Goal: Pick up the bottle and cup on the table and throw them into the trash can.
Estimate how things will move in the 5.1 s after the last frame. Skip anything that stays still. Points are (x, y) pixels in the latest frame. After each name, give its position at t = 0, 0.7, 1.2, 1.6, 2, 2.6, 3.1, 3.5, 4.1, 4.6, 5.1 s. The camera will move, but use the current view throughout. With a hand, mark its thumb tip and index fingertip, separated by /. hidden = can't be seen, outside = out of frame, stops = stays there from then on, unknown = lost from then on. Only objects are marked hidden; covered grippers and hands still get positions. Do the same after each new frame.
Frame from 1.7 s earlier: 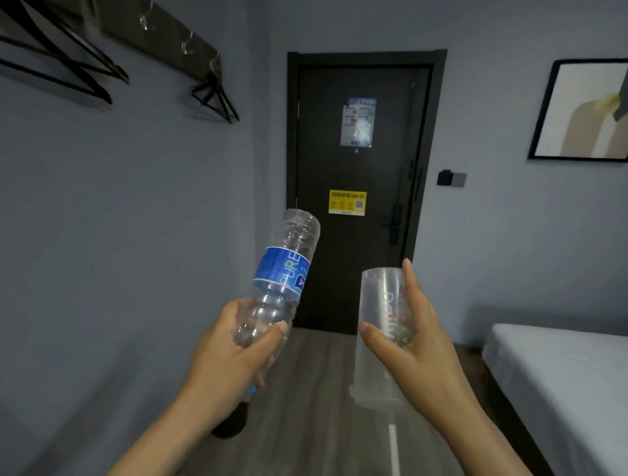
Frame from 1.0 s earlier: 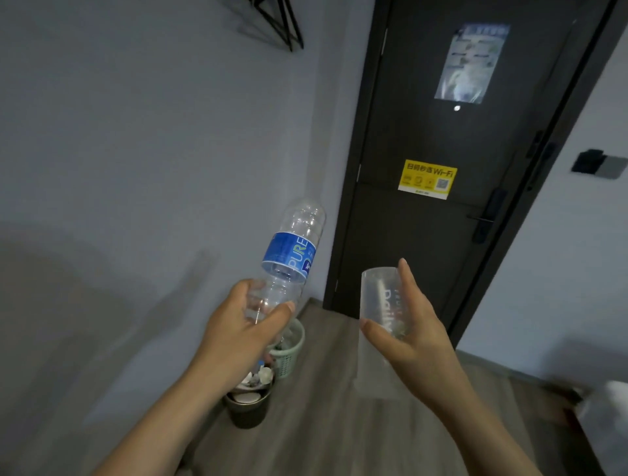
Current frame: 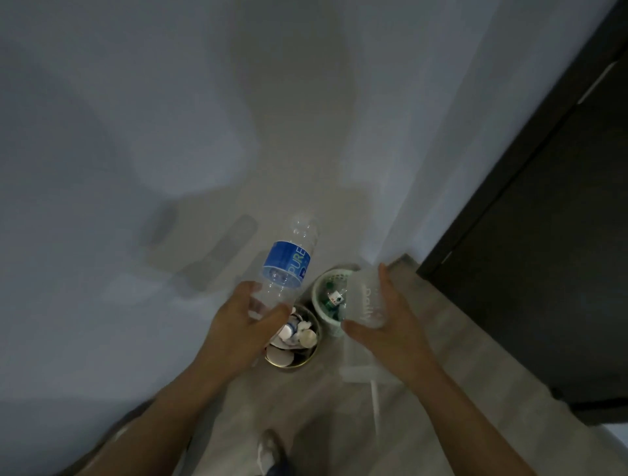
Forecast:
clear water bottle with blue label: (281, 285) (275, 289) (278, 318) (274, 326) (273, 329) (269, 331) (271, 330) (289, 312) (350, 292) (367, 296) (367, 296)
translucent plastic cup with straw: (366, 327) (344, 312) (328, 324) (309, 330) (308, 338) (303, 329) stops
left hand: (289, 304)/(267, 284) (281, 300)/(264, 299) (287, 328)/(267, 325) (281, 337)/(263, 333) (279, 339)/(261, 335) (275, 341)/(259, 336) (276, 341)/(257, 336) (293, 321)/(277, 313) (354, 299)/(345, 293) (357, 303)/(352, 297) (362, 282)/(359, 272)
right hand: (341, 323)/(381, 262) (330, 289)/(348, 287) (316, 307)/(325, 304) (298, 314)/(307, 314) (298, 323)/(308, 319) (293, 335)/(299, 318) (291, 329)/(298, 321) (323, 325)/(327, 316) (376, 314)/(379, 307) (386, 313)/(390, 306) (400, 293)/(402, 284)

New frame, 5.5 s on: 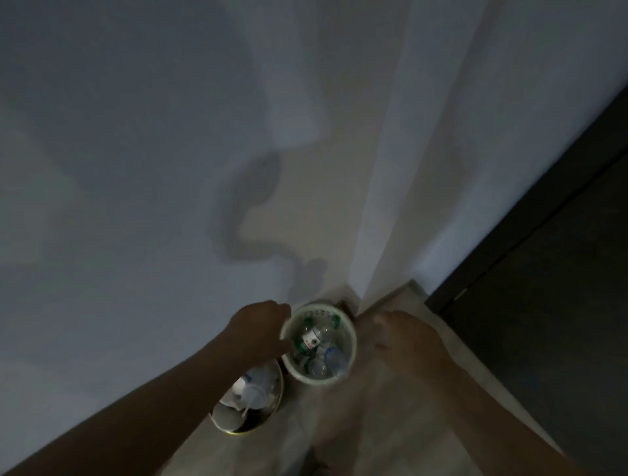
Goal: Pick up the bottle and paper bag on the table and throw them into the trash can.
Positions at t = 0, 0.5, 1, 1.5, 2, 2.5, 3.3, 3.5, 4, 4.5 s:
left hand: (293, 332)/(291, 307) outside unknown
right hand: (369, 341)/(373, 317) outside unknown

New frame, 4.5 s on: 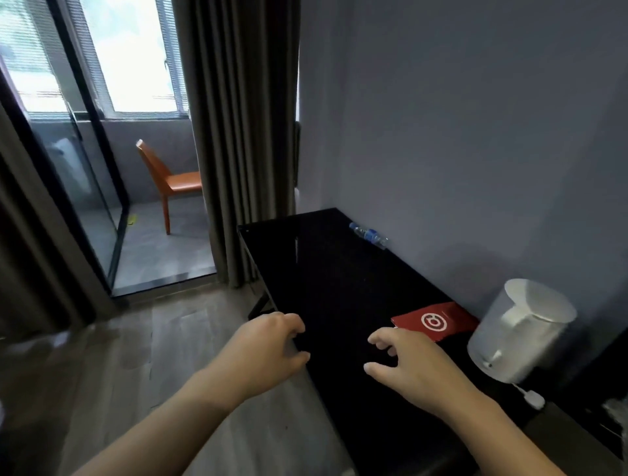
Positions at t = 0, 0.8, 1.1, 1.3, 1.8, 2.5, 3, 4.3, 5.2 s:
red paper coffee bag: (436, 322) (436, 322) (436, 322) (436, 322) (436, 322) (433, 321) (418, 312) (342, 239) (370, 238)
left hand: (314, 351)/(311, 329) (340, 272)/(346, 264) (361, 271)/(368, 266) (372, 273)/(378, 268) (375, 282)/(380, 281) (376, 284)/(381, 282) (370, 278)/(374, 276) (293, 213)/(296, 211) (337, 213)/(342, 211)
right hand: (362, 363)/(362, 334) (371, 301)/(383, 294) (396, 302)/(407, 298) (408, 302)/(423, 304) (412, 313)/(443, 328) (405, 309)/(449, 331) (398, 306)/(436, 315) (326, 239)/(358, 235) (355, 234)/(385, 238)

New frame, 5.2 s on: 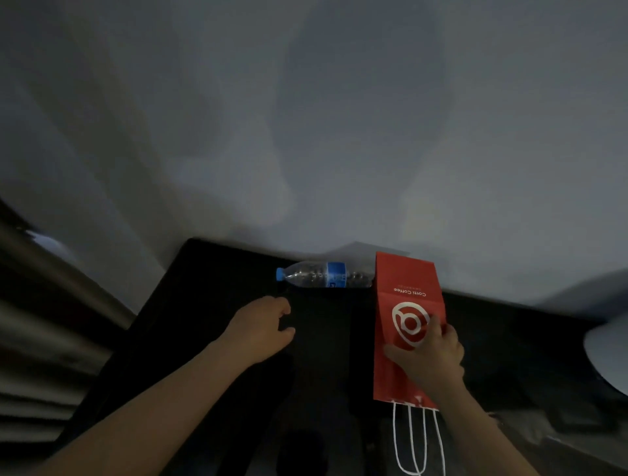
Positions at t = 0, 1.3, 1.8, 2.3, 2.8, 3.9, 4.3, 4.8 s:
red paper coffee bag: (408, 329) (424, 322) (470, 320) (613, 397) hidden hidden hidden hidden
clear water bottle with blue label: (327, 275) (327, 280) (363, 270) (434, 274) hidden hidden hidden hidden
left hand: (298, 325)/(295, 303) (325, 296)/(315, 276) (368, 294)/(351, 273) (448, 312)/(416, 280) unknown
right hand: (381, 347)/(436, 311) (397, 327)/(454, 314) (435, 325)/(504, 312) (540, 394)/outside unknown

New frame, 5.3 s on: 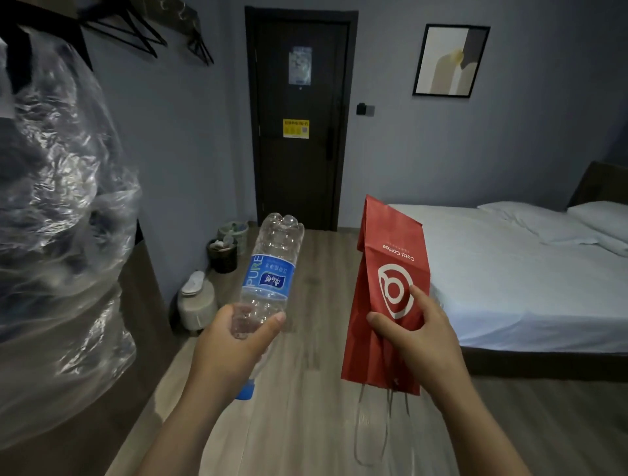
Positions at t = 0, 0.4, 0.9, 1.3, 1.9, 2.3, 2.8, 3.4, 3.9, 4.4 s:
red paper coffee bag: (390, 295) (344, 219) (340, 179) (315, 168) (279, 160) (269, 153) (252, 158) (238, 166) (232, 187) (229, 215)
clear water bottle with blue label: (263, 300) (267, 211) (288, 180) (269, 171) (242, 158) (238, 154) (223, 156) (214, 162) (216, 194) (219, 221)
left hand: (281, 316)/(261, 312) (276, 216)/(265, 220) (295, 183)/(286, 186) (276, 174)/(269, 176) (248, 158)/(241, 165) (244, 154)/(237, 159) (228, 156)/(223, 159) (218, 162)/(213, 164) (220, 191)/(214, 197) (223, 218)/(217, 224)
right hand: (368, 311)/(407, 277) (329, 223)/(356, 209) (331, 180)/(348, 172) (309, 168)/(320, 163) (274, 160)/(280, 157) (265, 154)/(269, 152) (249, 157)/(252, 156) (236, 165)/(238, 166) (230, 185)/(231, 187) (226, 213)/(228, 216)

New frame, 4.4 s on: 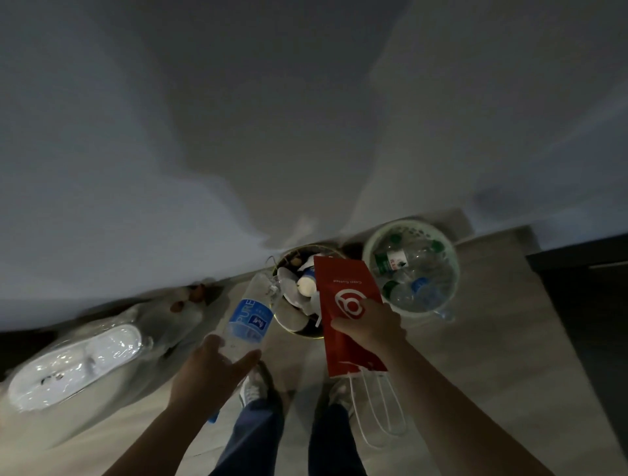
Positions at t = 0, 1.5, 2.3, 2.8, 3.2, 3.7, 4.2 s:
red paper coffee bag: (350, 314) (317, 307) (330, 303) stops
clear water bottle with blue label: (243, 337) (252, 314) (303, 292) (412, 294) (425, 302) (431, 293) (456, 275)
left hand: (257, 350)/(228, 339) (262, 323)/(243, 314) (309, 307)/(295, 291) (393, 323)/(419, 295) (380, 298)/(382, 283) (376, 276)/(382, 270) (384, 278)/(387, 272)
right hand: (327, 319)/(356, 302) (293, 305)/(301, 278) (337, 289)/(336, 289) (399, 291)/(400, 290) (417, 292)/(420, 303) (422, 296)/(437, 291) (449, 278)/(472, 269)

